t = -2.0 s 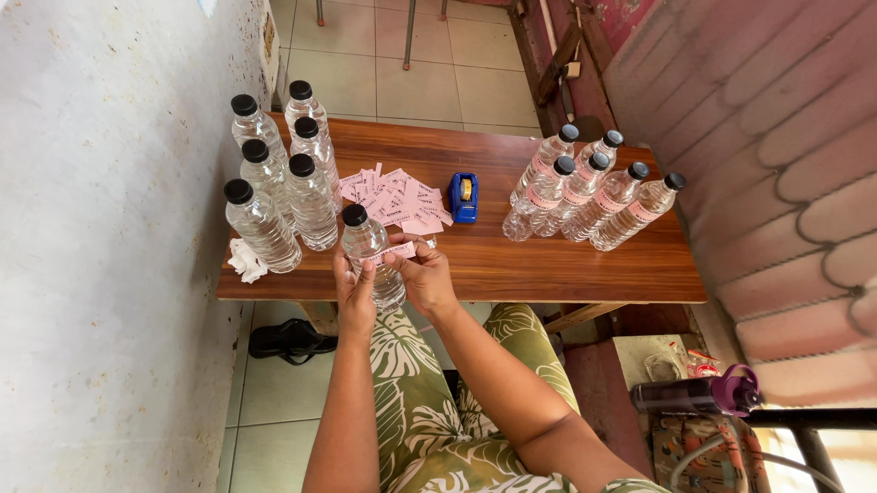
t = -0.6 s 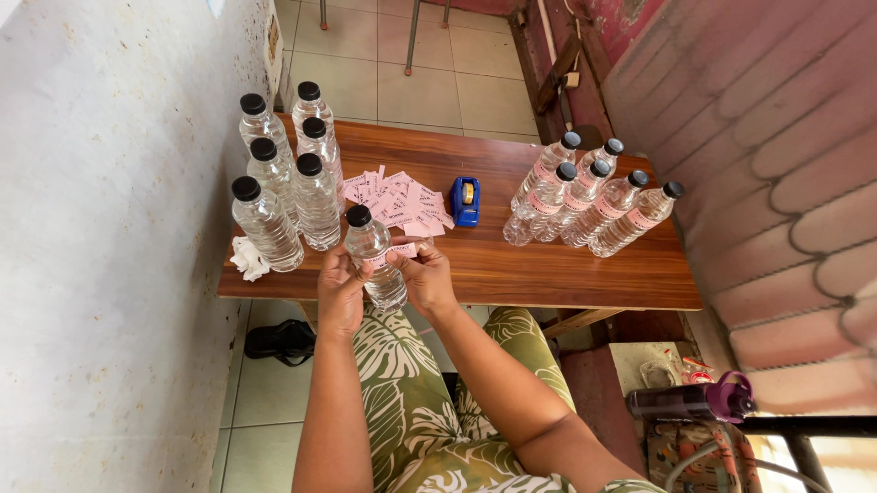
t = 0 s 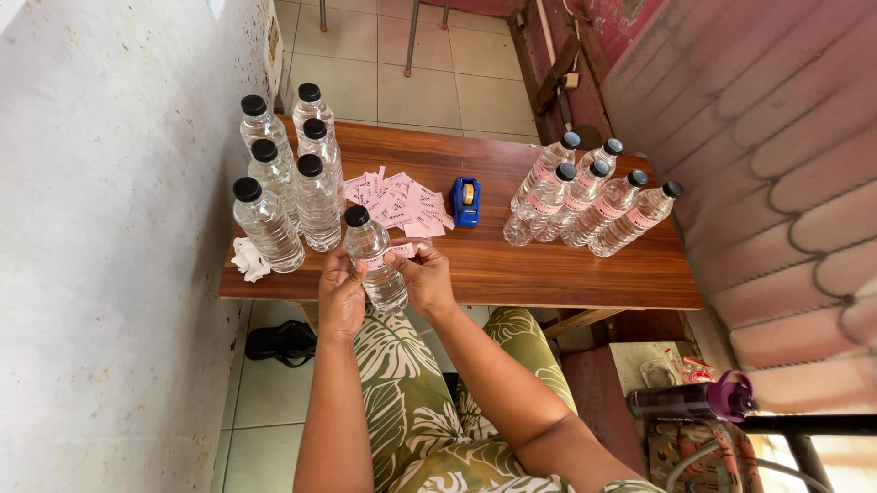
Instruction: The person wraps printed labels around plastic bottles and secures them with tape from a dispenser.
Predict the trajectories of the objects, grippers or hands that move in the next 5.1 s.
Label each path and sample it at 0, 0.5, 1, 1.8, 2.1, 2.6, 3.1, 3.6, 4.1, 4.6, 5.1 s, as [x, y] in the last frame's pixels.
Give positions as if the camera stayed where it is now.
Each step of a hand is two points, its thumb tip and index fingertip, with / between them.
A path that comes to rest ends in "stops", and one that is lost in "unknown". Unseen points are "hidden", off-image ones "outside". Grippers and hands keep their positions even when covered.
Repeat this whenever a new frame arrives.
clear plastic bottle with black cap: [374, 263] [372, 265] [376, 274] [399, 284] [402, 289] [404, 297] [406, 303] [414, 311] [418, 315] [411, 321] [417, 323]
pink printed paper label: [388, 256] [380, 261] [382, 263] [404, 270] [409, 275] [411, 282] [413, 288] [414, 297] [417, 299] [412, 307] [416, 311]
left hand: [365, 261]/[350, 245] [357, 265]/[346, 244] [358, 268]/[354, 249] [374, 272]/[375, 255] [375, 275]/[377, 256] [379, 287]/[385, 260] [408, 296]/[397, 259] [400, 303]/[393, 271] [400, 304]/[398, 276] [417, 303]/[407, 274] [398, 298]/[408, 264]
right hand: [381, 253]/[390, 243] [374, 258]/[384, 243] [381, 267]/[395, 266] [402, 264]/[418, 268] [408, 270]/[427, 274] [414, 275]/[432, 283] [419, 282]/[437, 289] [429, 286]/[444, 291] [433, 288]/[446, 294] [424, 297]/[439, 301] [429, 299]/[444, 302]

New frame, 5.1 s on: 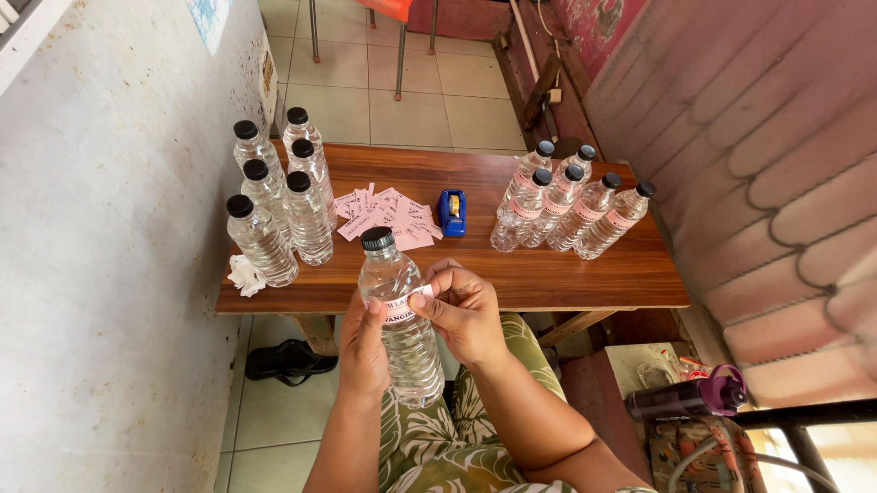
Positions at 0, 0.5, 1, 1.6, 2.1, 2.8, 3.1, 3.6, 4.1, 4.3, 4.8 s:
left hand: [381, 296]/[390, 265] [353, 301]/[390, 264] [393, 301]/[388, 268] [392, 308]/[392, 272] [410, 320]/[399, 289] stops
right hand: [410, 296]/[425, 299] [410, 296]/[423, 299] [410, 296]/[426, 298] [409, 302]/[424, 298] [410, 315]/[422, 291] [405, 332]/[412, 287] [410, 308]/[421, 291] [406, 310]/[433, 289] [417, 305]/[446, 276] [416, 310]/[447, 274] [414, 315]/[436, 274]

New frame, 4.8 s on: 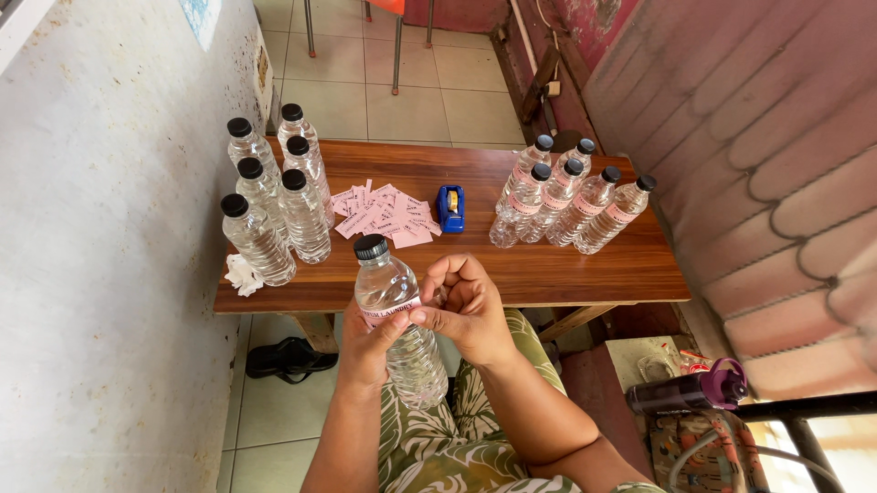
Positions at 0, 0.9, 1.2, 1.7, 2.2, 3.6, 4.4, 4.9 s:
clear plastic bottle with black cap: [399, 325] [397, 326] [397, 327] [402, 328] [407, 330] [389, 348] [390, 339] [395, 339]
pink printed paper label: [391, 312] [386, 316] [386, 318] [391, 317] [396, 316] [368, 344] [377, 335] [383, 335]
left hand: [408, 314]/[395, 283] [408, 320]/[391, 284] [409, 324]/[394, 286] [422, 325]/[411, 284] [430, 324]/[418, 280] [372, 359]/[399, 263] [386, 352]/[392, 274] [395, 344]/[393, 275]
right hand: [411, 313]/[434, 271] [411, 304]/[439, 264] [410, 306]/[438, 263] [413, 309]/[427, 256] [416, 305]/[422, 261] [408, 337]/[407, 312] [430, 300]/[431, 309] [433, 297]/[453, 305]

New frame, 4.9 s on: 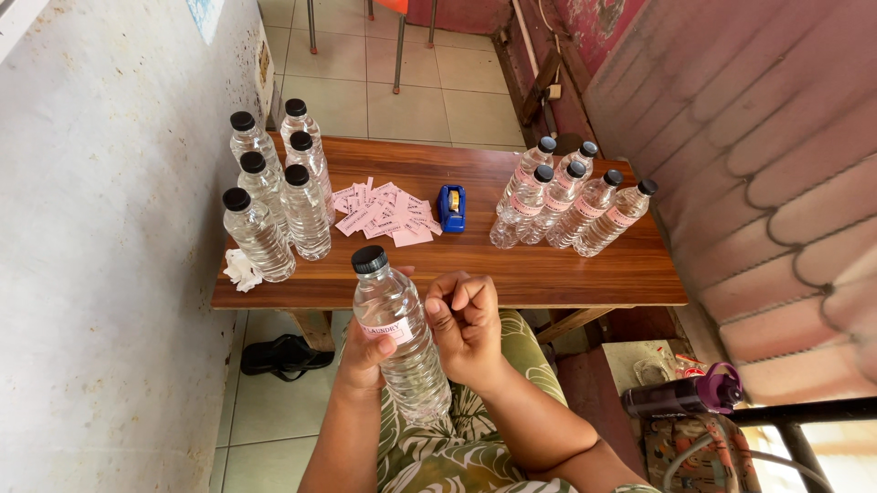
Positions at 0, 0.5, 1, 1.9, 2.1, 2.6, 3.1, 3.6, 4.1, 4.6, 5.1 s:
clear plastic bottle with black cap: [399, 338] [394, 337] [394, 339] [394, 331] [395, 328] [401, 319] [398, 315] stops
pink printed paper label: [386, 334] [380, 331] [383, 336] [381, 325] [386, 323] [394, 312] [391, 302] [393, 297] [389, 303] [397, 299] [396, 293]
left hand: [398, 343]/[397, 274] [393, 347]/[392, 266] [393, 333]/[388, 261] [399, 332]/[387, 281] [403, 326]/[386, 272] [375, 304]/[371, 269] [347, 291]/[380, 276] [364, 286]/[388, 275] [356, 288]/[373, 271] [359, 286]/[385, 280] [357, 278]/[387, 280]
right hand: [437, 297]/[458, 305] [444, 297]/[454, 290] [391, 358]/[414, 250] [414, 312]/[379, 288] [416, 286]/[378, 294] [396, 280]/[372, 283] [412, 277]/[367, 284] [393, 260]/[366, 289] [395, 275]/[370, 286] [417, 263]/[387, 290] [414, 255]/[377, 276]

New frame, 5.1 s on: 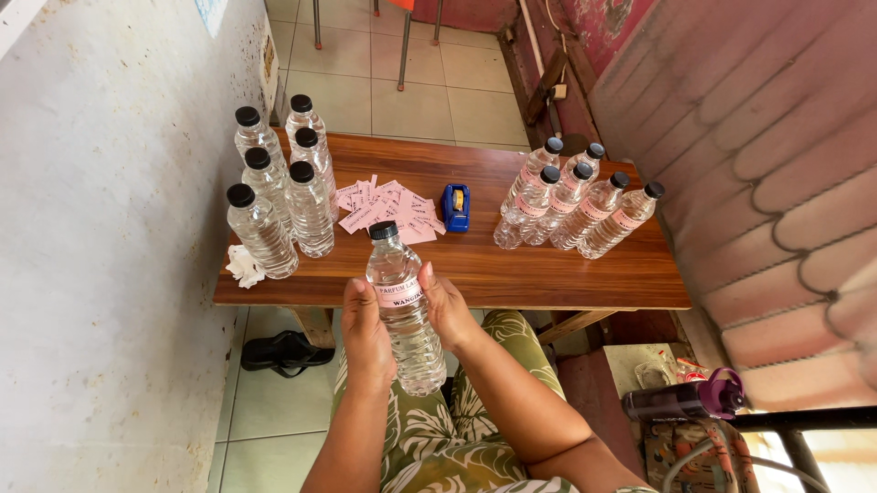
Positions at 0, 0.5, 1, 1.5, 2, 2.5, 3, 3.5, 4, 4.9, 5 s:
clear plastic bottle with black cap: [406, 311] [405, 312] [400, 311] [405, 313] [401, 312] [393, 312] [377, 306] [396, 298] [401, 302] [399, 306] [396, 308]
pink printed paper label: [399, 293] [404, 294] [395, 288] [402, 295] [396, 295] [387, 295] [371, 295] [396, 285] [401, 290] [396, 295] [395, 296]
left hand: [360, 277]/[390, 280] [394, 281]/[390, 286] [361, 281]/[391, 279] [373, 284]/[397, 287] [365, 281]/[388, 281] [353, 280]/[383, 277] [333, 288]/[353, 279] [405, 280]/[377, 276] [367, 287]/[383, 280] [361, 287]/[388, 290] [356, 289]/[388, 292]
right hand: [418, 255]/[380, 275] [433, 262]/[394, 275] [416, 264]/[389, 289] [422, 263]/[400, 289] [414, 263]/[386, 295] [416, 275]/[396, 308] [388, 349]/[381, 284] [399, 348]/[387, 300] [389, 352]/[392, 301] [399, 357]/[403, 307] [395, 361]/[402, 310]

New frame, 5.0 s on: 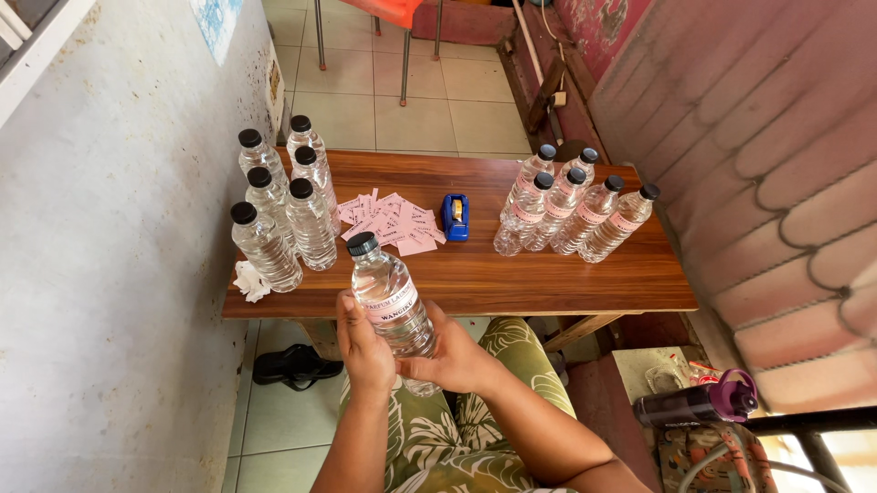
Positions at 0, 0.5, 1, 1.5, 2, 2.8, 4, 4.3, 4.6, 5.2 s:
clear plastic bottle with black cap: [392, 315] [395, 319] [399, 321] [394, 328] [376, 321] [374, 340] [398, 346] [397, 346] [397, 343] [406, 338]
pink printed paper label: [391, 304] [392, 312] [403, 317] [392, 319] [377, 318] [375, 332] [394, 342] [399, 341] [395, 336] [404, 330]
left hand: [352, 298]/[383, 300] [416, 317]/[380, 280] [394, 319]/[379, 278] [356, 316]/[375, 285] [405, 330]/[368, 283] [359, 337]/[360, 298] [379, 342]/[385, 298] [377, 340]/[383, 299] [371, 335]/[384, 298] [354, 315]/[395, 300]
right hand: [392, 367]/[398, 317] [395, 384]/[410, 318] [399, 389]/[417, 323] [386, 392]/[405, 333] [384, 396]/[401, 325] [400, 367]/[377, 327] [421, 318]/[389, 317] [426, 309]/[381, 316] [421, 327]/[393, 305] [447, 312]/[395, 302]

